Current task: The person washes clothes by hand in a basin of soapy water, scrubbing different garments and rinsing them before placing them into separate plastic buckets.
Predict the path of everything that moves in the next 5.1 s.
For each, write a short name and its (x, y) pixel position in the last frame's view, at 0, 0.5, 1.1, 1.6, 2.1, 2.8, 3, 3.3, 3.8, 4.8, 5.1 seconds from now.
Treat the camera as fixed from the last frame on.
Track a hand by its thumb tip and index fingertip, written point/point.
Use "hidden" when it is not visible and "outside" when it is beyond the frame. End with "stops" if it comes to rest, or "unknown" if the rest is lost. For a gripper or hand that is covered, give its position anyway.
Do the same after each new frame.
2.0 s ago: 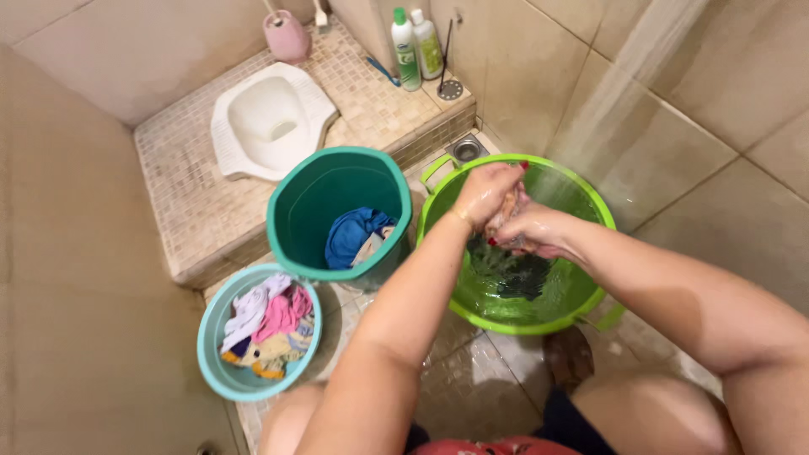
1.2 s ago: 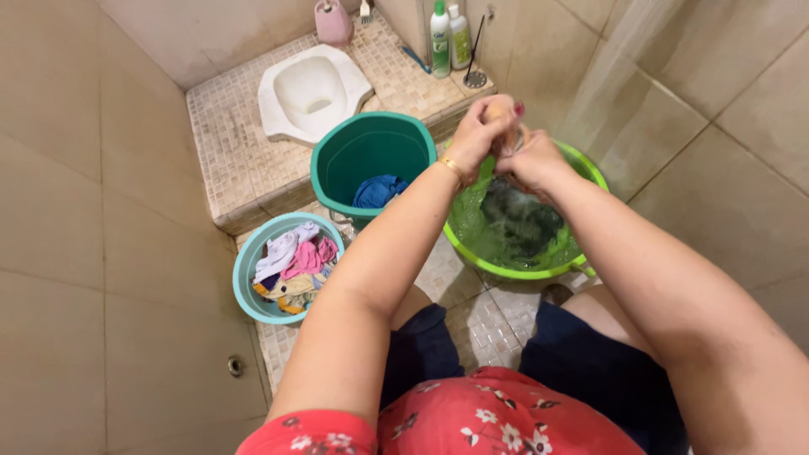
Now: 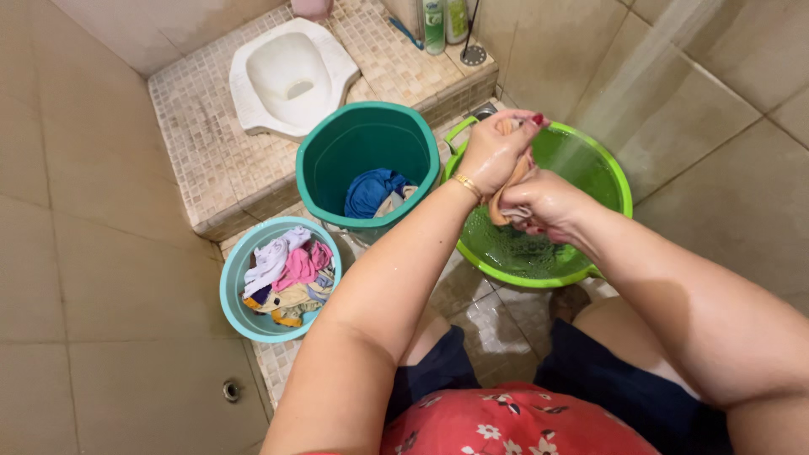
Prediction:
tan garment: (512, 183) (514, 177) (517, 169) (523, 185) (500, 208) hidden hidden hidden (507, 169) (494, 195) (504, 171)
left hand: (539, 127)/(545, 123) (506, 129)/(506, 143) (479, 84)/(487, 114) (511, 91)/(509, 121) (520, 118)/(520, 137) (498, 120)/(496, 140) (497, 119)/(495, 141) (491, 120)/(491, 140) (500, 142)/(492, 140) (460, 188)/(469, 176) (483, 201)/(481, 191)
right hand: (501, 203)/(501, 204) (495, 196)/(503, 187) (588, 112)/(503, 150) (539, 158)/(499, 166) (487, 198)/(498, 204) (487, 191)/(496, 181) (486, 195)/(494, 183) (484, 201)/(492, 184) (503, 199)/(510, 172) (502, 135)/(495, 130) (525, 101)/(518, 96)

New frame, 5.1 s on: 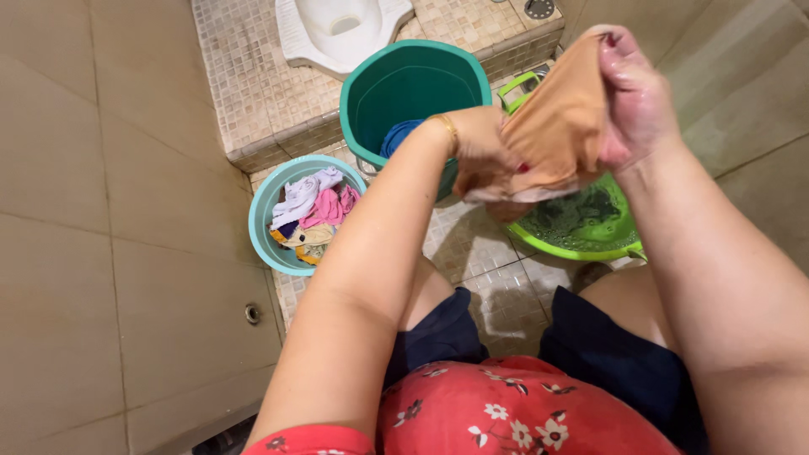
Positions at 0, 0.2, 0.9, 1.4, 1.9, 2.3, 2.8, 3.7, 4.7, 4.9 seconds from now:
tan garment: (550, 133) (510, 119) (446, 134) (420, 137) stops
black garment: (571, 212) (571, 212) (571, 212) (549, 176) (531, 166) (547, 153) (548, 168) (544, 151) (554, 174) (551, 178)
left hand: (529, 155)/(526, 146) (491, 60)/(519, 45) (443, 83)/(430, 96) (525, 162)/(508, 158) (496, 185)/(497, 185) (502, 185)/(495, 184) (506, 186)/(494, 186) (541, 152)/(558, 155) (537, 179)/(550, 186) (534, 176)/(547, 185)
right hand: (603, 41)/(596, 34) (577, 62)/(572, 55) (539, 154)/(541, 145) (566, 182)/(572, 174) (525, 186)/(518, 159) (569, 137)/(562, 139) (554, 198)/(548, 182) (527, 183)/(539, 171) (556, 180)/(558, 179) (560, 179)/(567, 170)

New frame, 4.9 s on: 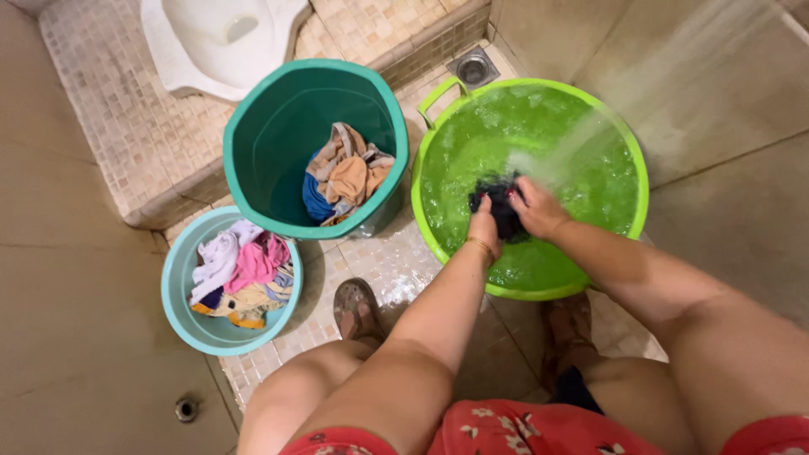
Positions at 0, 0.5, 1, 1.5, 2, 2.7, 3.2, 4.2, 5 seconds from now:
teal plastic bucket: (316, 149) (316, 149) (316, 149) (316, 149) (316, 149) (316, 149) (316, 149) (367, 273) (405, 316)
black garment: (502, 207) (520, 184) (516, 187) (520, 185) (516, 181) (493, 181) (349, 165) (379, 296) (365, 370)
left hand: (484, 192)/(501, 197) (479, 171)/(501, 168) (512, 157)/(530, 137) (527, 156)/(543, 144) (507, 137)/(512, 156) (482, 130)/(495, 142) (305, 127)/(305, 129) (377, 325)/(376, 327) (356, 331)/(362, 316)
right hand: (513, 194)/(518, 182) (548, 183)/(516, 166) (535, 172)/(532, 139) (513, 190)/(500, 175) (491, 198)/(498, 186) (477, 200)/(471, 188) (375, 168)/(372, 129) (421, 346)/(406, 337) (406, 340)/(378, 293)

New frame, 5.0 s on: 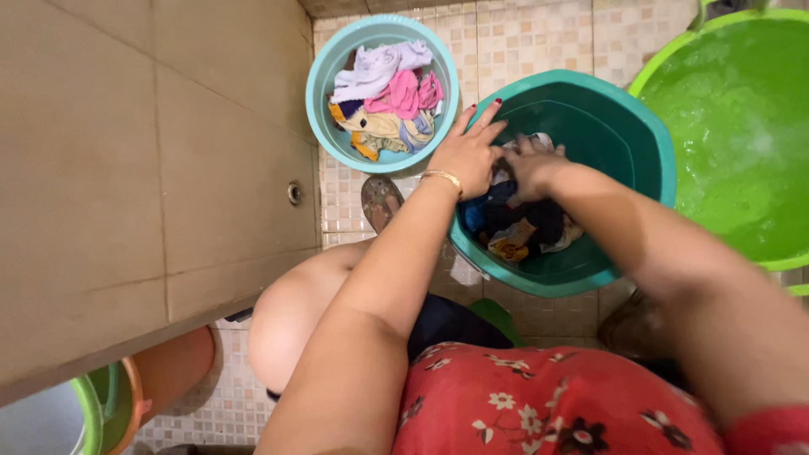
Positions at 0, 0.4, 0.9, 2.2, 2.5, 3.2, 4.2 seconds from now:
tan garment: (562, 230) (562, 230) (563, 112) (530, 254) (588, 172) (552, 184) hidden
black garment: (525, 212) (512, 170) (512, 170) hidden hidden hidden hidden
blue garment: (475, 212) (475, 212) (512, 141) (507, 226) (524, 163) (519, 156) (519, 156)
white garment: hidden hidden hidden hidden hidden (520, 147) (549, 149)
left hand: (486, 173)/(495, 161) (485, 171)/(489, 168) (490, 175)/(499, 171) (487, 173)/(496, 166) (482, 163)/(497, 154) (491, 161)/(499, 144) (495, 158)/(501, 146)
right hand: (512, 210)/(505, 150) (488, 203)/(495, 169) (536, 183)/(546, 149) (492, 192)/(500, 180) (526, 166)/(553, 134) (484, 230)/(493, 175) (521, 189)/(551, 162)

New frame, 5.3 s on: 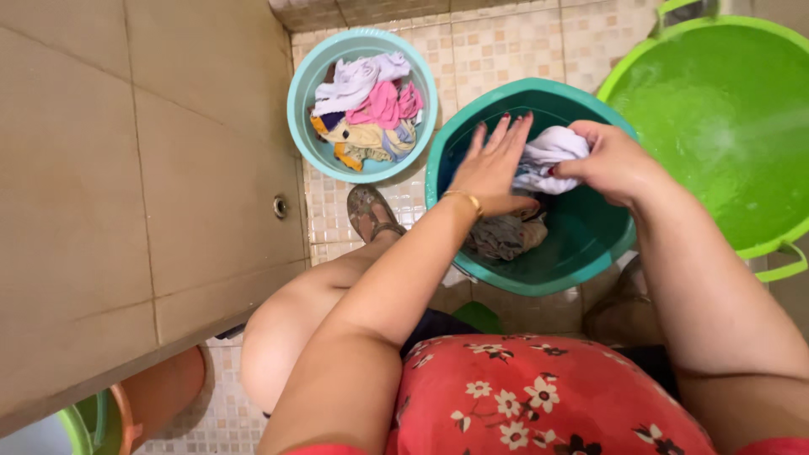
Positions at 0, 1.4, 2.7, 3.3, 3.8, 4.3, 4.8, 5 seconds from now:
white garment: (551, 159) (547, 172) (526, 161) stops
gray garment with maroon trim: (498, 235) (498, 235) (498, 235) (503, 214) (546, 189) (542, 191) (543, 186) (540, 182)
left hand: (532, 198)/(529, 123) (561, 162)/(578, 144) (496, 160)/(490, 160) (502, 164)/(490, 162) (519, 144)/(541, 161) (514, 140)/(527, 123) (548, 155)/(559, 142) (528, 143)/(537, 140)
right hand: (557, 172)/(552, 148) (542, 185)/(528, 164) (524, 183)/(521, 175) (514, 207)/(506, 191) (570, 183)/(563, 166) (559, 198)/(564, 167) (564, 164)/(607, 138) (603, 148)/(558, 141)

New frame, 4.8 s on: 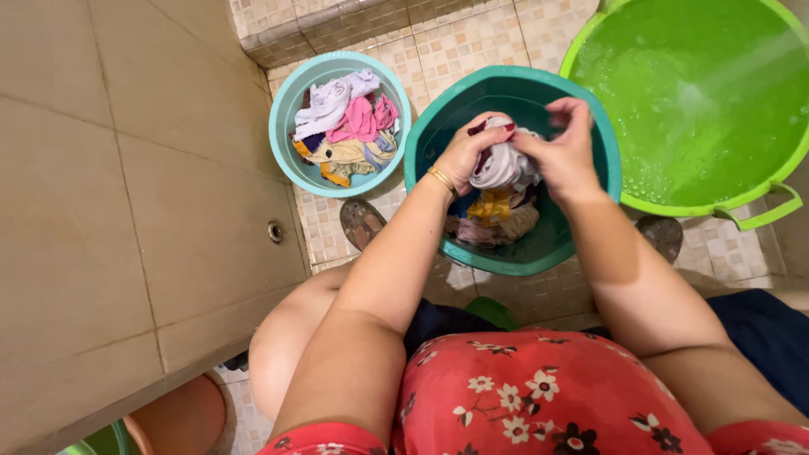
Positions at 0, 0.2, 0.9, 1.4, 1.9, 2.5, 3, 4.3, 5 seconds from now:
gray garment with maroon trim: (501, 157) (498, 155) (493, 181) (501, 139) (515, 155) (515, 155) hidden hidden hidden
pale pink garment: (470, 230) (470, 230) (470, 230) (470, 230) (475, 224) (478, 219) (523, 169) (519, 149) (495, 161)
left hand: (506, 130)/(516, 118) (487, 124)/(496, 120) (511, 128)/(508, 147) (470, 105)/(460, 112) (474, 142)/(466, 151) (473, 163)/(468, 161) (509, 193)/(473, 126) (524, 97)/(524, 119) (498, 111)/(472, 104)
right hand: (524, 138)/(559, 106) (555, 115)/(515, 118) (476, 197)/(470, 169) (485, 149)/(488, 130) (470, 228)/(452, 208) (481, 219)/(475, 206) (545, 141)/(538, 124) (499, 169)/(495, 144) (495, 176)/(524, 123)

